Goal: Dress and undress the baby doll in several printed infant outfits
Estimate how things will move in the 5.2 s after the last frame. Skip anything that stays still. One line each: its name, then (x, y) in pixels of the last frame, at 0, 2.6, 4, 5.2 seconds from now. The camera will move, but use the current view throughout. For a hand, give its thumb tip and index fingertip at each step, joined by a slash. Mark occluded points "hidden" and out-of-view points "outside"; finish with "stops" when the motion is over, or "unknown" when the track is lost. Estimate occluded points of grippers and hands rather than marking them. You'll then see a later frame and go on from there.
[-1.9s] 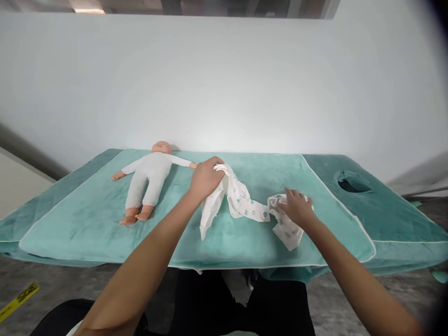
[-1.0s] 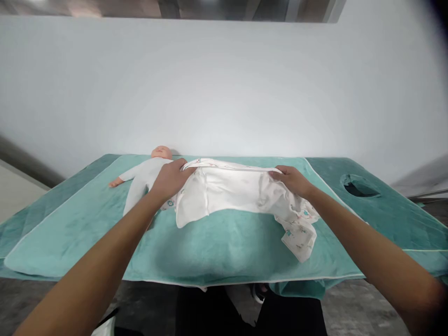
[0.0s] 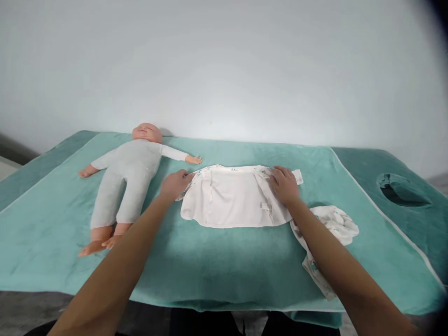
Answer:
white printed baby shirt: (234, 197) (226, 191) (229, 187) (250, 194)
left hand: (193, 176)/(189, 180) (200, 209)/(204, 199) (234, 219)/(239, 203) (138, 182)/(139, 175)
right hand: (274, 176)/(272, 170) (255, 172)/(258, 169) (278, 197)/(275, 189) (185, 168)/(184, 168)

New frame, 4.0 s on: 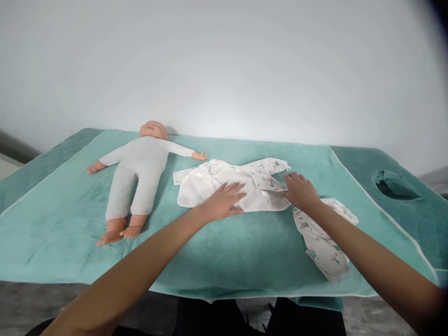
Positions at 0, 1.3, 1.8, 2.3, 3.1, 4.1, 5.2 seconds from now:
baby doll with white cloth body: (143, 161) (143, 161) (144, 163) (218, 179) (243, 185) (245, 178) (241, 184)
white printed baby shirt: (232, 184) (253, 191) (253, 191) (253, 191) (253, 191) (216, 203) (211, 196)
left hand: (241, 212)/(244, 197) (150, 175)/(151, 170) (130, 163)/(139, 166) (209, 178)/(209, 173) (216, 163)/(217, 163) (215, 171)/(213, 165) (205, 155)/(205, 156)
right hand: (282, 191)/(278, 184) (193, 164)/(191, 164) (159, 150)/(157, 152) (233, 162)/(227, 166) (264, 175)/(267, 168) (225, 159)/(220, 155) (228, 161)/(221, 156)

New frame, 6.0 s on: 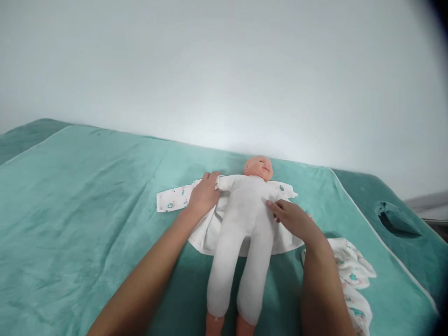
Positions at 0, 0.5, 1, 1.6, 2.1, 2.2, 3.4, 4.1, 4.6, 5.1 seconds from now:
baby doll with white cloth body: (247, 211) (248, 208) (261, 216) (344, 226) (357, 270) (356, 283) (330, 262) hidden hidden hidden
white printed baby shirt: (209, 220) (203, 216) (210, 214) (283, 222) (255, 230) (252, 225) (337, 251) (268, 247) (270, 268) (284, 289)
white printed baby pants: (349, 278) (349, 278) (349, 278) (349, 278) (349, 278) (349, 278) (349, 278) (349, 278) (349, 278) (339, 280)
left hand: (216, 187)/(219, 174) (208, 172)/(210, 175) (232, 183)/(231, 171) (244, 194)/(248, 185) (259, 186)/(262, 182) (256, 187)/(261, 182) (267, 184)/(263, 184) (226, 234)/(227, 214) (224, 250)/(207, 222) (216, 241)/(214, 228)
right hand: (266, 199)/(273, 213) (255, 204)/(266, 190) (246, 205)/(249, 189) (254, 208)/(251, 195) (250, 211)/(247, 196) (261, 205)/(259, 193) (285, 213)/(270, 190) (242, 261)/(242, 235) (327, 294)/(328, 275) outside/(348, 328)

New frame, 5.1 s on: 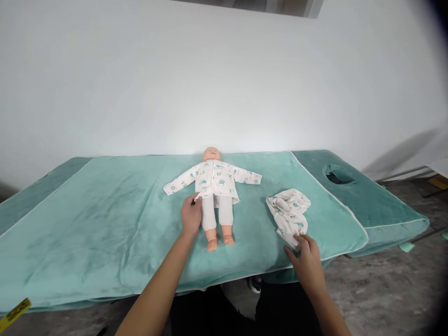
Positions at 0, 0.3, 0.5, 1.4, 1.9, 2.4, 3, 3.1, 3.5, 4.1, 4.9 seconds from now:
white printed baby pants: (290, 215) (279, 212) (248, 218) (238, 174) (214, 209) (211, 214) (219, 209) (217, 206) (223, 225) (237, 249) (214, 253)
left hand: (200, 196)/(200, 193) (218, 216)/(217, 206) (243, 241)/(238, 220) (182, 207)/(182, 208) (186, 220)/(195, 215) (223, 190)/(222, 191) (209, 169)/(207, 177) (203, 164)/(204, 175) (220, 197)/(221, 192) (223, 227)/(227, 211) (219, 230)/(222, 226)
right hand: (289, 246)/(293, 237) (273, 228)/(274, 224) (254, 218)/(253, 216) (300, 158)/(292, 154) (276, 225)/(270, 226) (224, 205)/(222, 185) (228, 186)/(224, 187) (226, 194)/(221, 193) (234, 178)/(222, 185) (235, 197)/(226, 206) (227, 240)/(222, 237)

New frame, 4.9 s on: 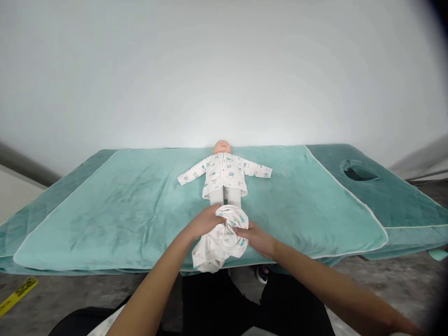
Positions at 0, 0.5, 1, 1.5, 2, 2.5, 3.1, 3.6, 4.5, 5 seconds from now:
white printed baby pants: (223, 239) (229, 245) (230, 230) (224, 211) (220, 215) (222, 222) (220, 225) (220, 217) (221, 223) (211, 219)
left hand: (228, 218)/(231, 215) (236, 231)/(239, 227) (235, 204)/(234, 201) (227, 185)/(224, 187) (226, 190)/(228, 187) (222, 201)/(221, 198) (213, 190)/(214, 195) (214, 201)/(218, 198) (209, 211)/(209, 215) (204, 182)/(202, 192)
right hand: (235, 227)/(231, 225) (240, 227)/(235, 224) (245, 209)/(243, 206) (245, 194)/(244, 191) (232, 203)/(227, 194) (227, 192)/(230, 195) (215, 198)/(212, 197) (219, 197)/(215, 199) (218, 209)/(218, 204) (223, 197)/(227, 203)

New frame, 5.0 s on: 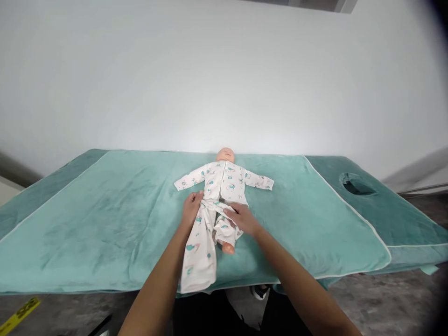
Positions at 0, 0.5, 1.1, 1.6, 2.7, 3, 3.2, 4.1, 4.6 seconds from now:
white printed baby pants: (210, 233) (214, 223) (221, 220) (218, 224) (215, 224) (215, 223) (216, 223) (217, 226) (223, 227)
left hand: (205, 192)/(201, 202) (206, 195)/(202, 198) (220, 187)/(216, 185) (197, 191)/(196, 188) (204, 200)/(199, 202) (202, 201)/(196, 203) (201, 203)/(196, 204) (215, 201)/(214, 198) (214, 208)/(212, 208)
right hand: (225, 210)/(229, 216) (231, 191)/(231, 188) (240, 187)/(241, 191) (273, 193)/(276, 195) (240, 205)/(241, 204) (239, 202)/(242, 201) (238, 201)/(242, 200) (243, 195)/(246, 196) (245, 192)/(243, 190)

